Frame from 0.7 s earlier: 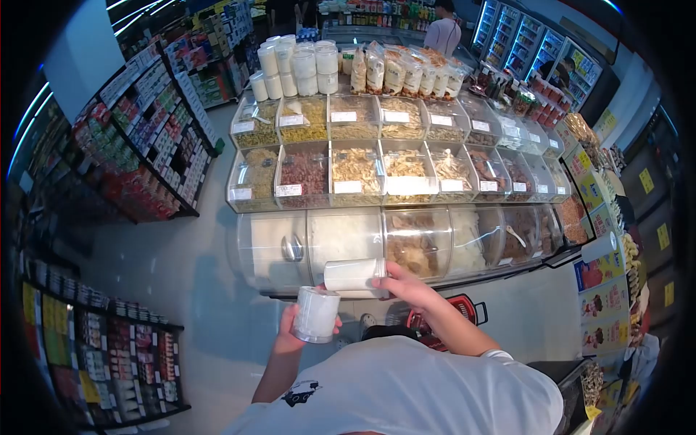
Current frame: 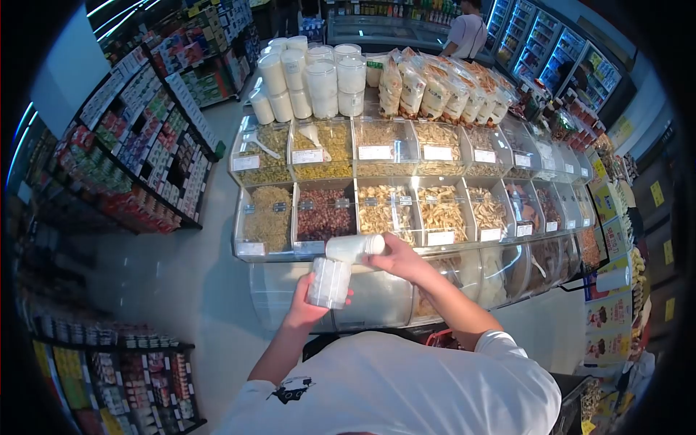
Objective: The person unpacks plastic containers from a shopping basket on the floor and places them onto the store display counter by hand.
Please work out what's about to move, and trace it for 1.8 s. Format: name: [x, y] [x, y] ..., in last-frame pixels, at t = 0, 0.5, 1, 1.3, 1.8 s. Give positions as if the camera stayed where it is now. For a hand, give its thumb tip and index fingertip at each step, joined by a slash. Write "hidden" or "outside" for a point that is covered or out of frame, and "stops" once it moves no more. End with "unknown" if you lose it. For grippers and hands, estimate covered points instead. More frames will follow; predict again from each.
wide clear plastic container with white contents: [328, 283] [310, 216] [306, 207] [291, 225] [286, 253]
pair of slim white plastic jars: [355, 251] [322, 190] [317, 172] [324, 173] [323, 174]
left hand: [308, 272]/[337, 267] [293, 203]/[319, 206] [291, 195]/[315, 195] [274, 215]/[302, 214] [269, 243]/[295, 243]
right hand: [364, 258]/[369, 245] [316, 191]/[342, 185] [306, 182]/[330, 168] [313, 184]/[334, 163] [309, 258]/[303, 225]

